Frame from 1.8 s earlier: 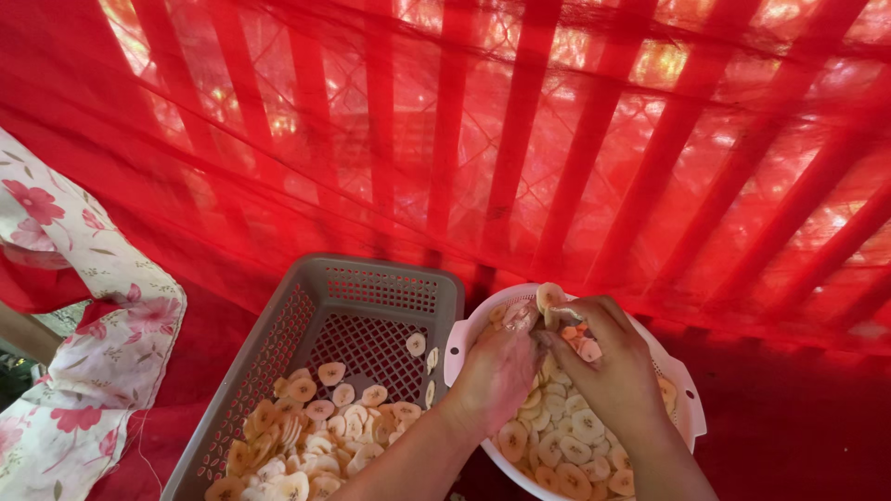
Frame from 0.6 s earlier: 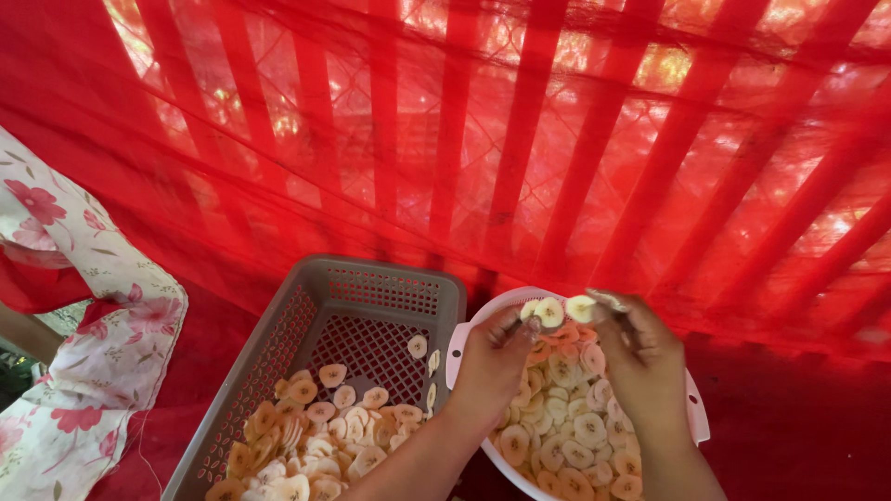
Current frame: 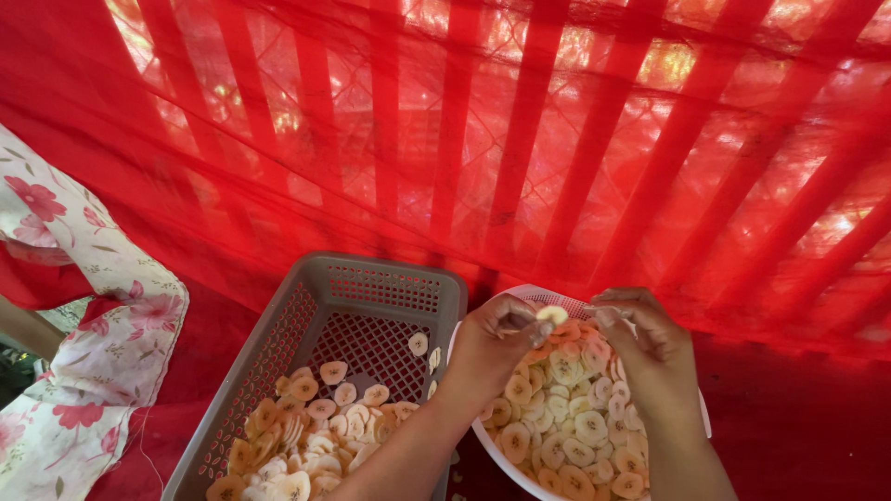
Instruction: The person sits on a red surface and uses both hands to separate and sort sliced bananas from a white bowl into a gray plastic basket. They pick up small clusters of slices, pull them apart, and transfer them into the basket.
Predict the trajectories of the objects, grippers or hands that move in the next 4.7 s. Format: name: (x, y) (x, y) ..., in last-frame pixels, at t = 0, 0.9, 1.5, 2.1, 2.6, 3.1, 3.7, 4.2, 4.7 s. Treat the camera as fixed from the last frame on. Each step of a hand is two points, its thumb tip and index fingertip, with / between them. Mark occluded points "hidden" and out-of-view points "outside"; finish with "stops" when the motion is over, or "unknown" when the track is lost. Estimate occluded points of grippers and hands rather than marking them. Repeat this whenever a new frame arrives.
cluster of banana slices: hidden hidden (329, 394) (316, 365) (526, 313) (536, 321) (525, 315) stops
left hand: (546, 329)/(541, 328) (308, 415)/(312, 421) (296, 427)/(317, 407) (317, 387)/(326, 363) (514, 301)/(538, 296) (536, 324)/(552, 304) (530, 315)/(538, 297) stops
right hand: (602, 314)/(596, 303) (611, 313)/(607, 303) (600, 314)/(597, 307) (579, 324)/(575, 319) (551, 344)/(544, 308) (564, 331)/(558, 303) (583, 313)/(582, 290) (554, 340)/(546, 312) (569, 326)/(559, 313)

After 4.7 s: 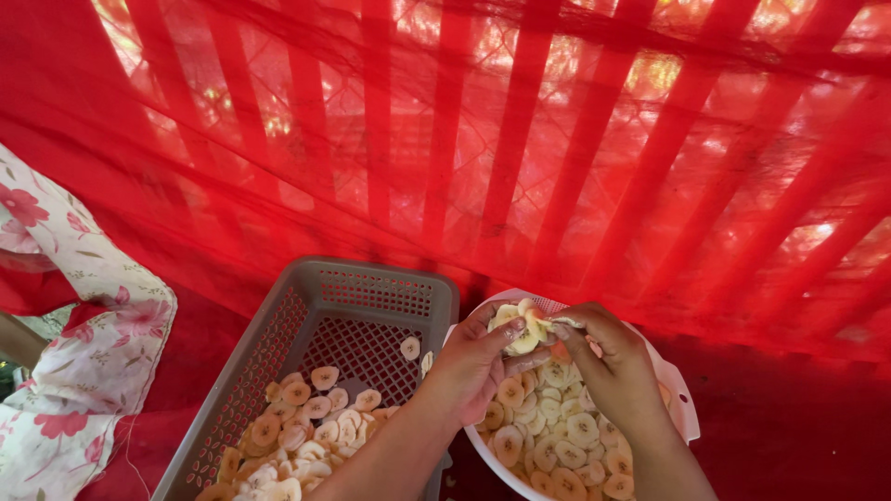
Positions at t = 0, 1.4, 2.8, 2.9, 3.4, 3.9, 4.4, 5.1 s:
right hand: (560, 332)/(551, 320) (559, 336)/(552, 306) (537, 348)/(543, 318) (536, 349)/(542, 316) (547, 347)/(556, 317) (563, 334)/(559, 310) (562, 330)/(554, 307) (543, 346)/(535, 316)

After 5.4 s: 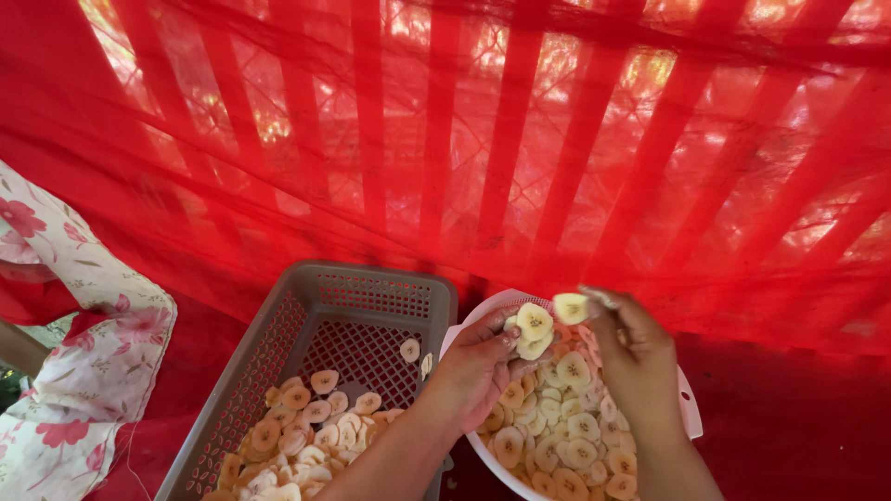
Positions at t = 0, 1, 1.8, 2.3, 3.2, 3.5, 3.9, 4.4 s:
cluster of banana slices: (530, 330) (525, 325) (547, 341) (532, 330) (541, 334) (533, 329) stops
left hand: (515, 331)/(534, 309) (506, 333)/(530, 302) (532, 352)/(544, 312) (513, 339)/(520, 298) (523, 341)/(525, 300) (520, 337)/(518, 296) stops
right hand: (593, 315)/(583, 293) (560, 336)/(554, 313) (572, 325)/(566, 305) (592, 313)/(611, 285) (588, 314)/(580, 288) (550, 337)/(549, 303) (554, 339)/(553, 308) (540, 348)/(536, 315)

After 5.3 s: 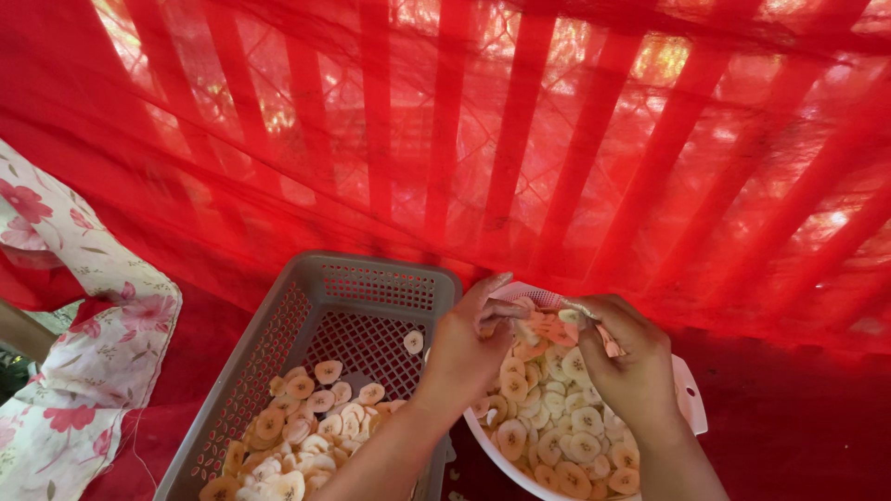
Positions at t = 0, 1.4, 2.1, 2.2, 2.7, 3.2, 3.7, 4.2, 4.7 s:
cluster of banana slices: hidden (365, 411) (363, 325) (366, 325) (370, 284) (341, 273) (451, 320) (519, 303) (517, 314)
left hand: (509, 323)/(506, 277) (341, 449)/(366, 419) (369, 319)/(379, 315) (372, 324)/(376, 316) (383, 293)/(374, 271) (347, 283)/(344, 270) (462, 341)/(469, 320) (538, 310)/(543, 299) (539, 334)/(539, 305)
right hand: (582, 322)/(574, 301) (583, 321)/(570, 305) (573, 327)/(564, 309) (568, 330)/(559, 311) (567, 332)/(552, 311) (562, 333)/(548, 312) (551, 333)/(530, 315) (577, 317)/(571, 298) (561, 338)/(549, 320)

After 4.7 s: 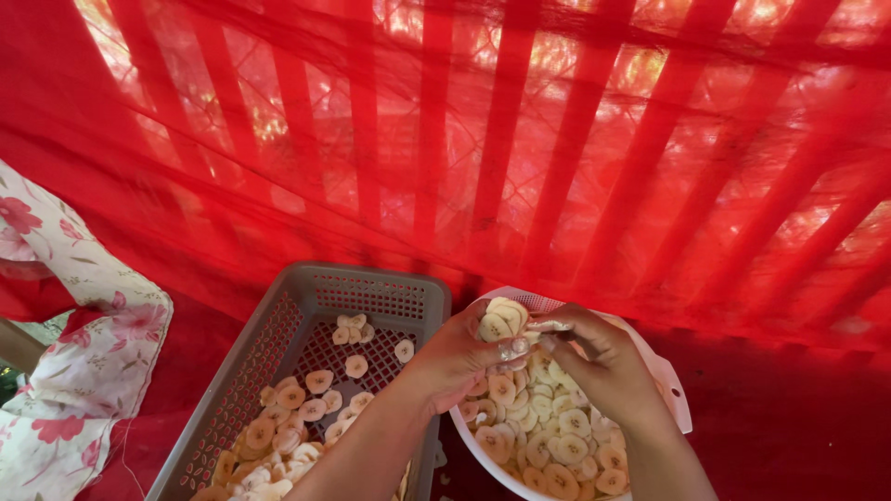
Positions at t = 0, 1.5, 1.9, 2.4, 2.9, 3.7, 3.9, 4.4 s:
cluster of banana slices: (503, 320) (518, 316) (518, 320) (519, 325) (531, 340) (525, 314) (523, 317) (526, 309)
left hand: (524, 340)/(525, 311) (501, 322)/(517, 297) (508, 324)/(515, 299) (514, 330)/(523, 303) (528, 362)/(541, 323) (514, 340)/(526, 304) (513, 329)/(525, 302) (516, 332)/(530, 303)
right hand: (546, 343)/(534, 325) (535, 342)/(532, 311) (571, 310)/(573, 294) (560, 317)/(557, 293) (536, 339)/(530, 318) (546, 334)/(540, 314) (571, 311)/(562, 295) (546, 334)/(538, 308)

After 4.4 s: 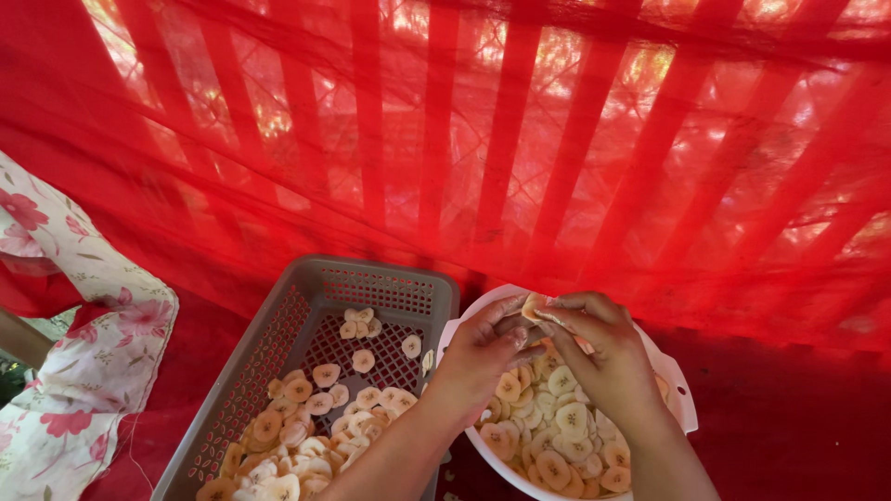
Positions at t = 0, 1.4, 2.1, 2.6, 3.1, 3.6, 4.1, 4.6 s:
cluster of banana slices: hidden hidden hidden (406, 408) (410, 312) (518, 334) (511, 318) (519, 322)
left hand: (522, 331)/(536, 302) (510, 324)/(523, 316) (423, 303)/(423, 295) (386, 412)/(400, 386) (403, 302)/(415, 299) (510, 347)/(530, 313) (495, 320)/(513, 298) (508, 326)/(523, 308)
right hand: (553, 334)/(544, 307) (552, 339)/(547, 323) (562, 326)/(563, 320) (565, 328)/(561, 315) (538, 351)/(534, 328) (525, 352)/(522, 316) (550, 337)/(537, 310) (574, 319)/(561, 300)

